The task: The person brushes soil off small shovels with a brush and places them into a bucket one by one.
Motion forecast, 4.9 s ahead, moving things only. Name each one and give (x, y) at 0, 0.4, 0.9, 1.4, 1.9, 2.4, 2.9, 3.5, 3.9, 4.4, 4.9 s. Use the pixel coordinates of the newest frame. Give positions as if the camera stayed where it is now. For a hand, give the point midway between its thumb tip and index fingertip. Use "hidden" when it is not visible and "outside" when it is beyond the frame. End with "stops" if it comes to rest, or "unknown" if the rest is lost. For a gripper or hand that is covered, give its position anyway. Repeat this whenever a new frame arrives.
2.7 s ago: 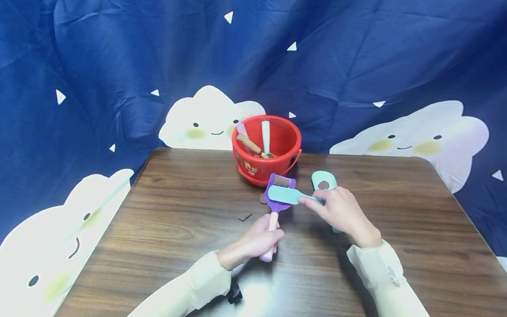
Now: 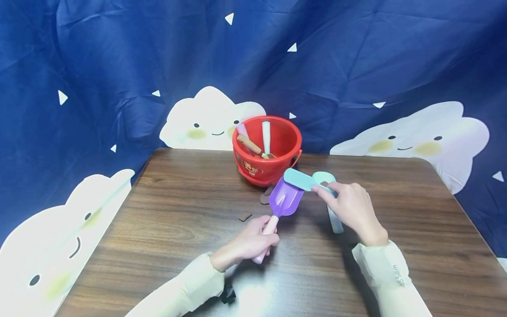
purple shovel with pink handle: (277, 214) (268, 198) (261, 187) (267, 198) (274, 203) (275, 205) (273, 208) (272, 207) (267, 200) (266, 202) (263, 203)
light blue brush: (311, 184) (325, 177) (327, 172) (322, 172) (291, 197) (293, 195) (307, 184) (314, 179) (298, 193) (295, 196) (308, 183)
left hand: (282, 237) (275, 217) (266, 203) (269, 209) (278, 215) (275, 217) (270, 221) (270, 221) (273, 214) (271, 215) (264, 219)
right hand: (328, 195) (340, 191) (342, 188) (337, 189) (310, 207) (312, 207) (326, 198) (333, 194) (320, 206) (314, 208) (326, 197)

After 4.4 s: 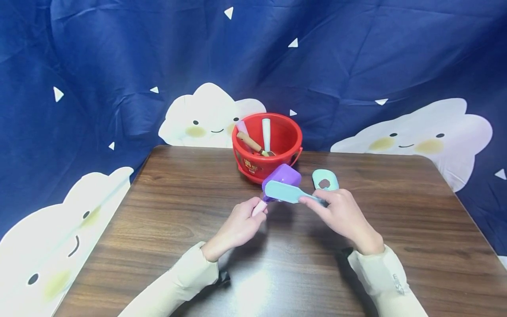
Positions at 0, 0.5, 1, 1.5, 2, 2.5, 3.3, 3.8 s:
purple shovel with pink handle: (266, 200) (263, 201) (263, 200) (254, 171) (260, 151) (265, 151) (266, 144) (266, 144)
light blue brush: (295, 195) (308, 182) (316, 178) (314, 182) (315, 183) (315, 183) (329, 175) (341, 172)
left hand: (272, 213) (264, 218) (264, 215) (257, 186) (264, 158) (266, 157) (249, 167) (293, 195)
right hand: (315, 206) (327, 196) (336, 193) (336, 195) (336, 196) (336, 196) (348, 190) (358, 187)

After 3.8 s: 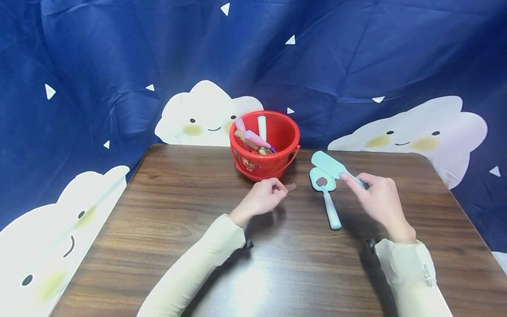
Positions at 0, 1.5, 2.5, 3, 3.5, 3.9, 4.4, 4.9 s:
light blue brush: (338, 170) (340, 174) (344, 176) (341, 177) (331, 182) (313, 193) (305, 196) (303, 193)
light blue shovel with white handle: (326, 195) (323, 196) (321, 201) (318, 208) (297, 204) (288, 203) (285, 205) (284, 205)
brown soil piece: (322, 181) (330, 184) (327, 191) (326, 195) (299, 188) (285, 187) stops
left hand: (291, 193) (322, 212) (323, 222) (319, 236) (310, 231) (304, 223) (298, 228) (296, 229)
right hand: (355, 185) (357, 188) (363, 190) (358, 191) (349, 195) (334, 203) (326, 204) (324, 201)

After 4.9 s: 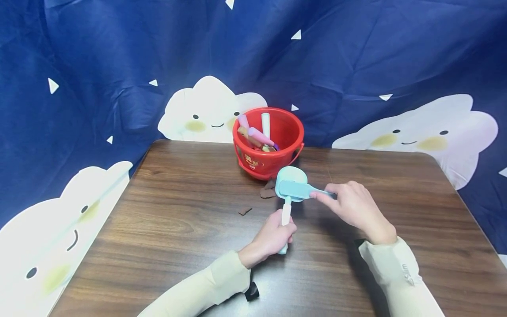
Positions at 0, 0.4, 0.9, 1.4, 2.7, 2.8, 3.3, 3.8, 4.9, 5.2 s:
light blue brush: (307, 191) (310, 186) (310, 183) (303, 191) (305, 183) (305, 182) (308, 179) (302, 186) (308, 179) (302, 185)
light blue shovel with white handle: (288, 203) (288, 203) (286, 202) (282, 201) stops
brown soil piece: (290, 183) (289, 184) (288, 186) hidden (283, 182) (282, 182) (280, 179) hidden (281, 176) hidden
left hand: (298, 227) (299, 227) (297, 225) (293, 221) stops

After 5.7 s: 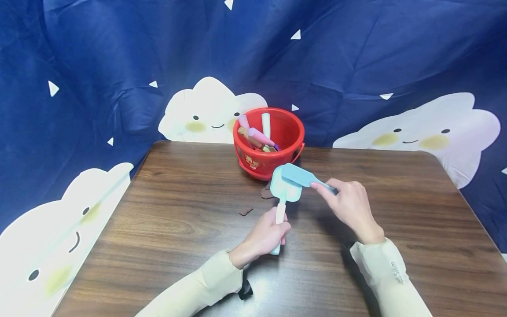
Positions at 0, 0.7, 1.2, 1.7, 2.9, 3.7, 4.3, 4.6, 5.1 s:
light blue brush: (309, 180) (311, 178) (317, 174) (304, 198) (313, 188) (312, 200) (312, 198) (312, 202) (319, 186)
light blue shovel with white handle: (282, 203) (283, 202) (283, 206) (279, 207) (283, 212) (281, 210) (281, 210) (280, 209) (283, 213)
brown soil piece: hidden hidden (290, 193) hidden hidden (321, 178) stops
left hand: (293, 226) (293, 225) (292, 229) (290, 229) (292, 237) (288, 234) (289, 234) stops
right hand: (326, 192) (327, 191) (331, 189) (323, 206) (331, 200) (336, 208) (335, 206) (336, 209) (339, 197)

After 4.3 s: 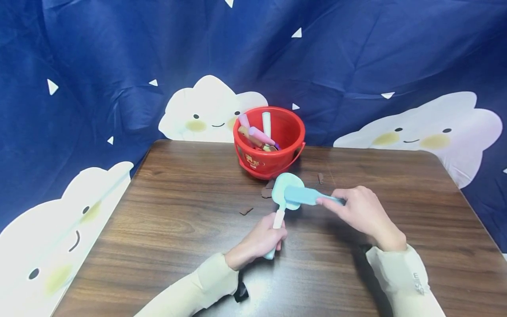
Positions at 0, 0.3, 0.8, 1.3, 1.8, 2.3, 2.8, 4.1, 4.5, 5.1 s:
light blue brush: (312, 197) (312, 202) (320, 185) (306, 195) (313, 193) (321, 185) (336, 174) (314, 184) (294, 200) (297, 194)
left hand: (289, 234) (288, 235) (290, 238) (292, 237) (290, 232) (286, 234) (284, 218) (290, 215) (292, 218) (286, 226)
right hand: (335, 205) (337, 208) (339, 197) (327, 204) (335, 204) (341, 199) (355, 189) (334, 198) (315, 210) (315, 204)

